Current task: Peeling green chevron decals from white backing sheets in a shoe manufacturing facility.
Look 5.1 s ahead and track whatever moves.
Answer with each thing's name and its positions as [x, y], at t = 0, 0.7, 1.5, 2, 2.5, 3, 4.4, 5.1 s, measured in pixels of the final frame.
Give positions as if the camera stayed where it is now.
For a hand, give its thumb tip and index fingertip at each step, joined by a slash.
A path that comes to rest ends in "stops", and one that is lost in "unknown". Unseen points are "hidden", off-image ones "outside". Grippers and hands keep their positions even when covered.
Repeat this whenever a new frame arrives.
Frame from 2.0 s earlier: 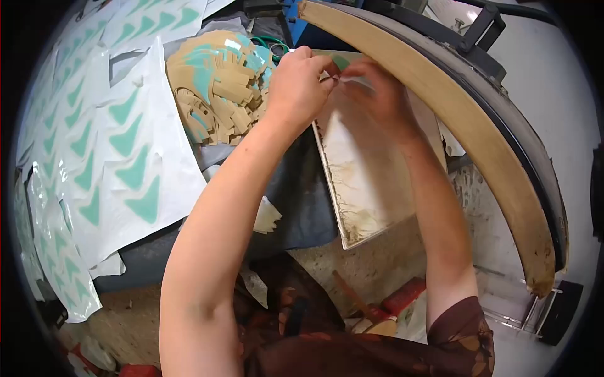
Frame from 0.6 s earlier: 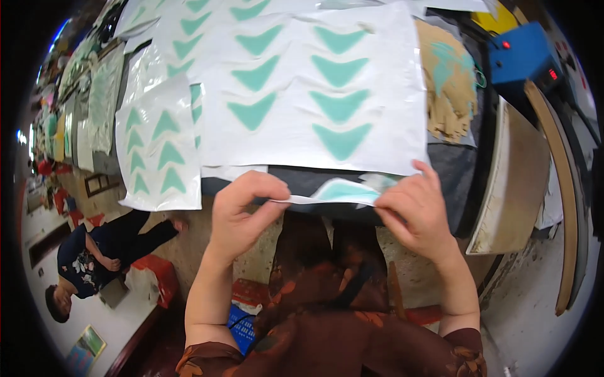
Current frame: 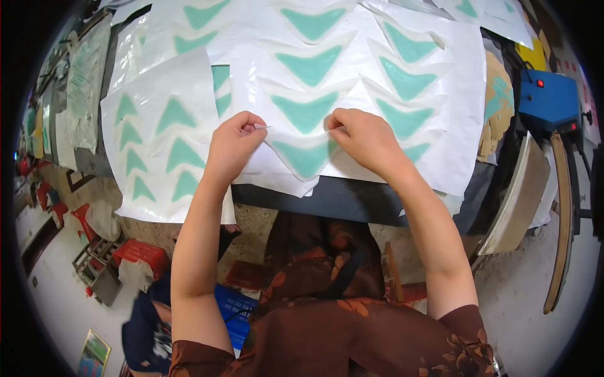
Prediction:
green chevron decal: [304, 156] [301, 128] stops
stack of green chevron decals: [447, 203] [447, 203] [449, 189] [437, 177] [455, 198] stops
left hand: [263, 133]/[262, 131] [249, 99]/[245, 71] [365, 203]/[361, 191] [340, 147]/[340, 150] [387, 186]/[383, 171] [427, 199]/[423, 182] [349, 177]/[368, 155] [416, 40]/[426, 39]
right hand: [338, 131]/[337, 131] [375, 183]/[373, 175] [460, 211]/[462, 205] [459, 182]/[463, 173] [477, 199]/[482, 191] [417, 263]/[419, 261] [342, 297]/[342, 295] [391, 222]/[399, 221]

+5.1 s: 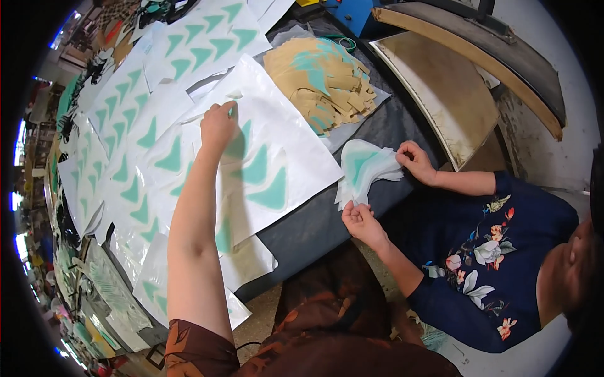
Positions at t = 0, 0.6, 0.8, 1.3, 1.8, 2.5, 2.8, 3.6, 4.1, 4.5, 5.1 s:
white backing sheet: [159, 287] [159, 287] [159, 287] [159, 287] [159, 287] [159, 287] [159, 287] [159, 287] [159, 287] [159, 287] [174, 312]
left hand: [228, 116]/[234, 103] [230, 108]/[234, 92] [212, 125]/[211, 111] [194, 132]/[192, 123] [212, 119]/[214, 107] [219, 106]/[223, 89] [196, 111]/[203, 87] [224, 283]/[208, 270] [260, 307]/[246, 299] [243, 298]/[230, 288] [187, 292]/[187, 287]
right hand: [360, 215]/[366, 207] [362, 204]/[354, 198] [362, 200]/[359, 196] [389, 219]/[381, 211] [365, 294]/[364, 292] [345, 292]/[341, 293] [343, 289]/[340, 289] [306, 205]/[302, 203] [309, 220]/[308, 212] [332, 206]/[333, 199] [339, 261]/[336, 258]

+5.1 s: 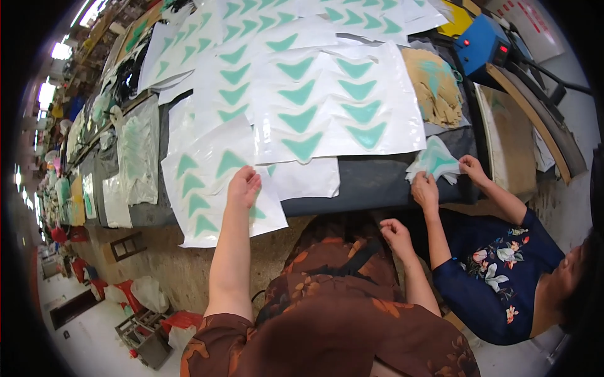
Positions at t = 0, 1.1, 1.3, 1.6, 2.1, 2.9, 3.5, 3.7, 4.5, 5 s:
white backing sheet: [217, 184] [231, 188] [237, 188] stops
small bunch of green chevron decals: [229, 163] [229, 163] [229, 163] [229, 163] [234, 166] [218, 166] [235, 175] [234, 173] [223, 161] [214, 160]
left hand: [250, 168]/[251, 168] [183, 235]/[184, 228] [179, 205]/[183, 199] [188, 185]/[193, 181] [220, 162]/[226, 156] [215, 165]/[224, 166] [232, 187]/[233, 184] [233, 181]/[233, 178] [224, 166]/[226, 163] [212, 162]/[216, 155]
right hand: [383, 229]/[381, 226] [250, 169]/[250, 165] [242, 169]/[243, 163] [249, 148]/[252, 141] [245, 152]/[249, 148] [231, 158]/[234, 157] [248, 154]/[250, 149] [245, 153]/[246, 150] [233, 153]/[236, 154] [219, 148]/[221, 148]

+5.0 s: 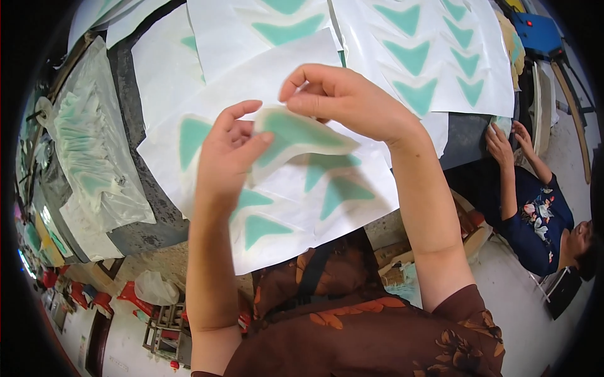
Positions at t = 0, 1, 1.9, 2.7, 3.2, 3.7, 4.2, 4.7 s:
small bunch of green chevron decals: [293, 134] [242, 257] [190, 163] [204, 167] [236, 143] [244, 137] [245, 138] [262, 146]
left hand: [265, 135]/[261, 116] [205, 241]/[211, 241] [179, 180]/[173, 154] [185, 181]/[188, 152] [218, 151]/[221, 134] [229, 141]/[232, 130] [229, 141]/[234, 128] [241, 131]/[255, 120]
right hand: [297, 103]/[295, 102] [252, 175]/[239, 175] [308, 164]/[293, 166] [315, 146]/[311, 139] [314, 145]/[312, 141] [346, 162]/[347, 157] [331, 179]/[332, 168] [257, 120]/[263, 116]

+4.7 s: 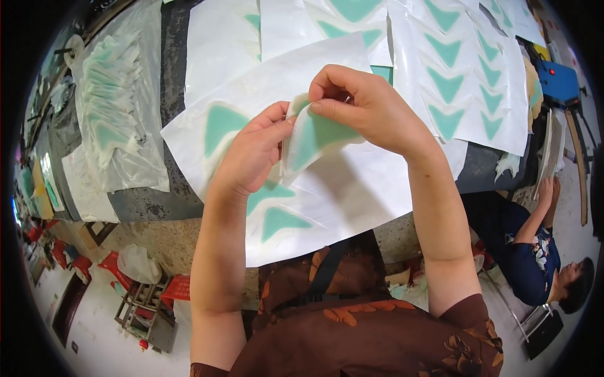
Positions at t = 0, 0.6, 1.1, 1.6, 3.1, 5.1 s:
small bunch of green chevron decals: [316, 132] [297, 111] [291, 111] [290, 113] [228, 170] [113, 141]
left hand: [294, 115]/[307, 108] [267, 106]/[274, 86] [264, 97]/[267, 85] [266, 99]/[266, 88] [231, 180]/[233, 148] [200, 118]/[191, 106]
right hand: [319, 107]/[325, 104] [364, 137]/[355, 93] [324, 137]/[328, 134] [325, 145]/[334, 144] [270, 161]/[274, 140] [245, 115]/[242, 95]

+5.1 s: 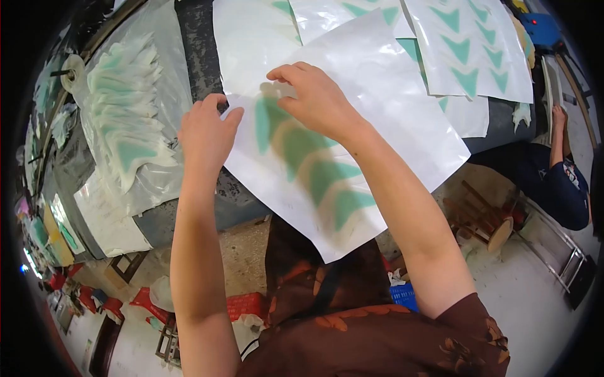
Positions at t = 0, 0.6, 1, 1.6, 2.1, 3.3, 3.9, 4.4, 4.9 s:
white backing sheet: [344, 137] [332, 135] [322, 131] [323, 132] [318, 136] [335, 117] [327, 120] stops
strip of four green chevron decals: [310, 160] [311, 160] [308, 154] [303, 150] [318, 148] [400, 248] [348, 127] [317, 104] [322, 102]
left hand: [233, 110]/[219, 101] [227, 112]/[229, 104] [235, 112]/[244, 69] [234, 97]/[244, 78] [233, 85]/[241, 71] [281, 125]/[291, 119] [279, 103]/[320, 112] [313, 98]/[310, 90] [319, 90]/[312, 89]
right hand: [287, 97]/[279, 78] [281, 108]/[267, 84] [280, 103]/[272, 89] [277, 94]/[274, 87] [359, 112]/[358, 100] [472, 307]/[474, 320] [382, 37]/[373, 27] [326, 29]/[323, 26] [331, 34]/[330, 34]

